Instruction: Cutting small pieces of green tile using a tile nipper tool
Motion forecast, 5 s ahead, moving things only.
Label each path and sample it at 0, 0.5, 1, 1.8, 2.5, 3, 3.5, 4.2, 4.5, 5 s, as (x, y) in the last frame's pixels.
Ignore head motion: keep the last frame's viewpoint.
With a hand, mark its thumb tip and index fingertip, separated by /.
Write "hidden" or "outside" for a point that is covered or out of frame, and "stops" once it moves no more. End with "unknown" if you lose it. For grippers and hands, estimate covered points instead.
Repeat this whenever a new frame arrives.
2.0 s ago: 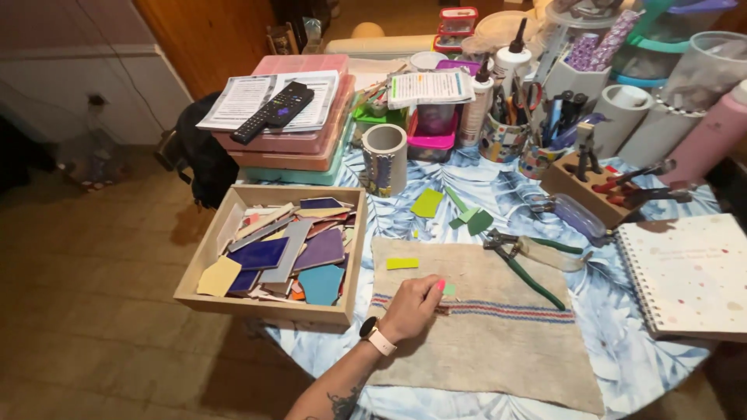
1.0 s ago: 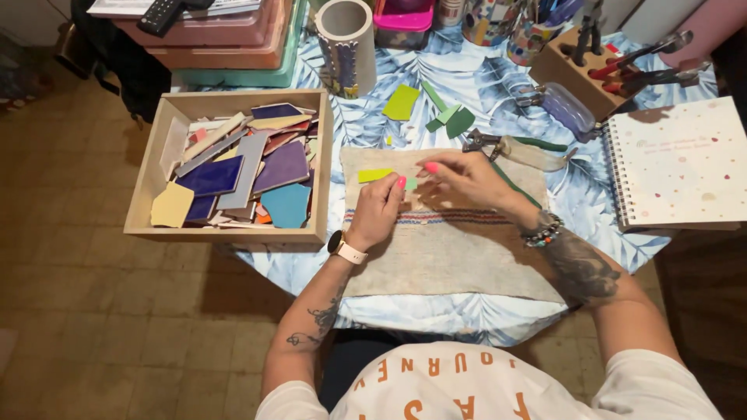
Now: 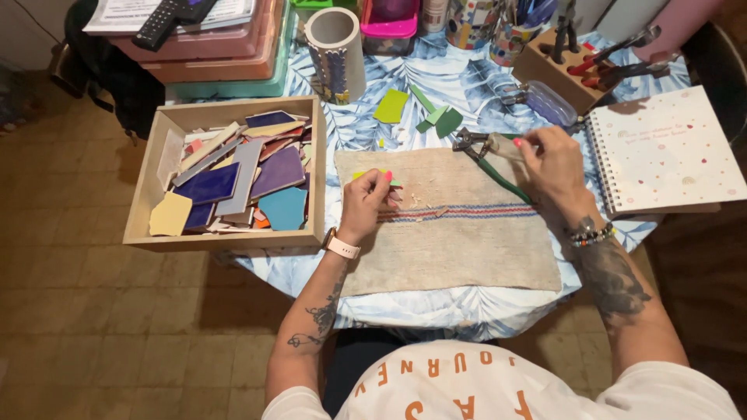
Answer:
green-handled tile nippers: (481, 150) (504, 134) (556, 77) (495, 138) (497, 138) (493, 138) (486, 140) (445, 145) (446, 173) (433, 177)
small mint green tile piece: (394, 187) (388, 190) (387, 189) (380, 173) (372, 157) (344, 145) (358, 149) hidden hidden hidden
left hand: (392, 173)/(391, 195) (389, 175)/(388, 192) (387, 172)/(387, 185) (375, 164)/(375, 168) (373, 170)/(371, 142) (356, 167)/(336, 133) (366, 169)/(354, 137) (406, 163)/(395, 144) (425, 173)/(411, 159) (426, 180)/(428, 179)
right hand: (514, 148)/(519, 144) (516, 149)/(528, 149) (590, 114)/(592, 125) (518, 158)/(507, 152) (520, 161)/(506, 159) (518, 163)/(505, 163) (498, 167)/(500, 153) (425, 175)/(433, 149) (432, 179)/(440, 156) (428, 185)/(433, 162)

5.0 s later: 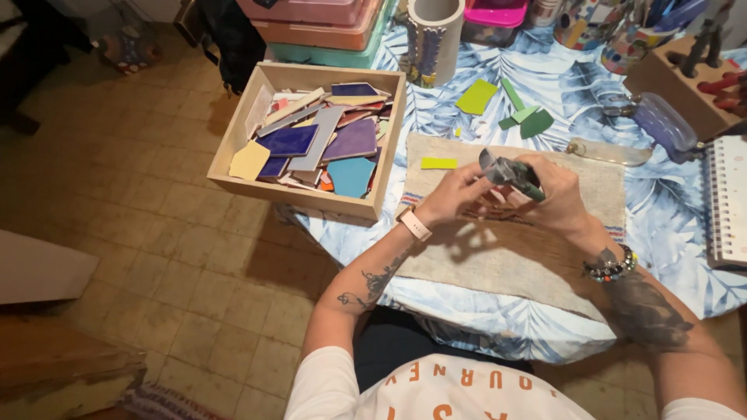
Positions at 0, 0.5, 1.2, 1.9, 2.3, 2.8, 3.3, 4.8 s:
green-handled tile nippers: (511, 174) (532, 166) (505, 176) (506, 179) (511, 182) (515, 172) (527, 164) (531, 179)
left hand: (498, 181)/(500, 181) (479, 162)/(483, 182) (470, 163)/(470, 186) (474, 168)/(465, 184) (476, 171)/(467, 184) (465, 175)/(454, 183) (481, 194)/(474, 195) (497, 194)/(494, 194)
right hand: (498, 187)/(509, 164) (532, 177)/(527, 165) (527, 197)/(525, 170) (522, 199)/(522, 170) (533, 193)/(533, 179) (536, 195)/(533, 176) (536, 183)/(529, 168) (491, 208)/(504, 185)

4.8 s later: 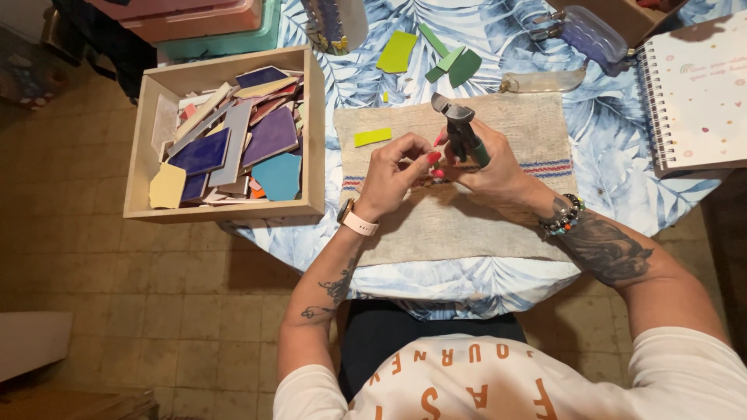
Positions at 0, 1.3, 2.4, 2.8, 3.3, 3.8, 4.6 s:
green-handled tile nippers: (463, 131) (451, 159) (465, 162) (464, 162) (464, 163) (467, 165) (470, 133)
small mint green tile piece: hidden (404, 151) (420, 162) hidden hidden hidden hidden
left hand: (433, 154)/(432, 155) (392, 145)/(394, 151) (420, 162)/(424, 179) (417, 163)/(423, 179) (418, 163)/(421, 178) (420, 164)/(421, 179) (427, 173)/(426, 188)
right hand: (430, 172)/(436, 144) (477, 177)/(469, 149) (498, 180)/(499, 157) (498, 180)/(500, 154) (498, 177)/(502, 156) (498, 181)/(501, 160) (474, 175)/(470, 156)

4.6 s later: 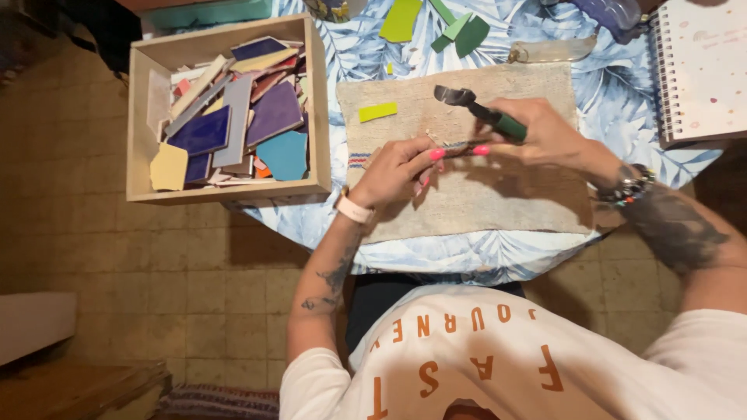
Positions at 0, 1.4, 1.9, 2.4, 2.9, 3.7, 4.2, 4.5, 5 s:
green-handled tile nippers: (480, 111) (462, 100) (460, 121) (458, 124) (459, 126) stops
left hand: (436, 152)/(436, 168) (411, 115)/(410, 140) (413, 112)/(415, 131) (418, 119)/(416, 134) (416, 123)/(420, 138) stops
right hand: (483, 154)/(479, 134) (467, 121)/(466, 100) (482, 134)/(481, 111) (482, 140)/(476, 108) (482, 140)/(478, 114) (481, 138)/(483, 119) (480, 136)/(489, 124) (480, 135)/(491, 124) (476, 137)/(485, 120)

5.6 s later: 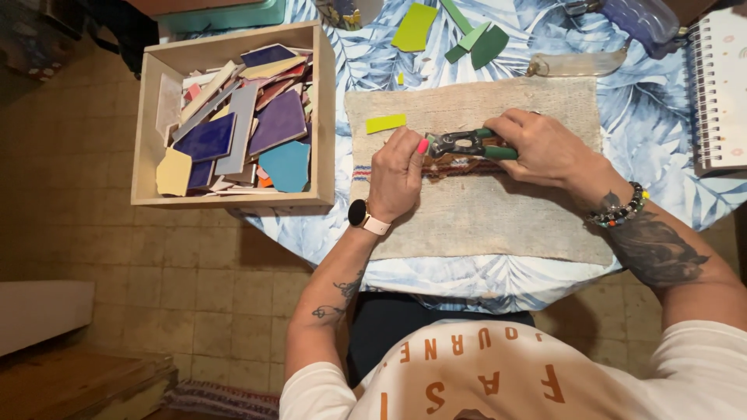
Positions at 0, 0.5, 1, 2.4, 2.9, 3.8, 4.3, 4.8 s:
right hand: (490, 158)/(488, 129) (488, 154)/(498, 140) (489, 155)/(486, 129) (493, 150)/(502, 136) (492, 149)/(501, 135) (496, 156)/(489, 128) (494, 157)/(489, 128) (494, 155)/(494, 135)

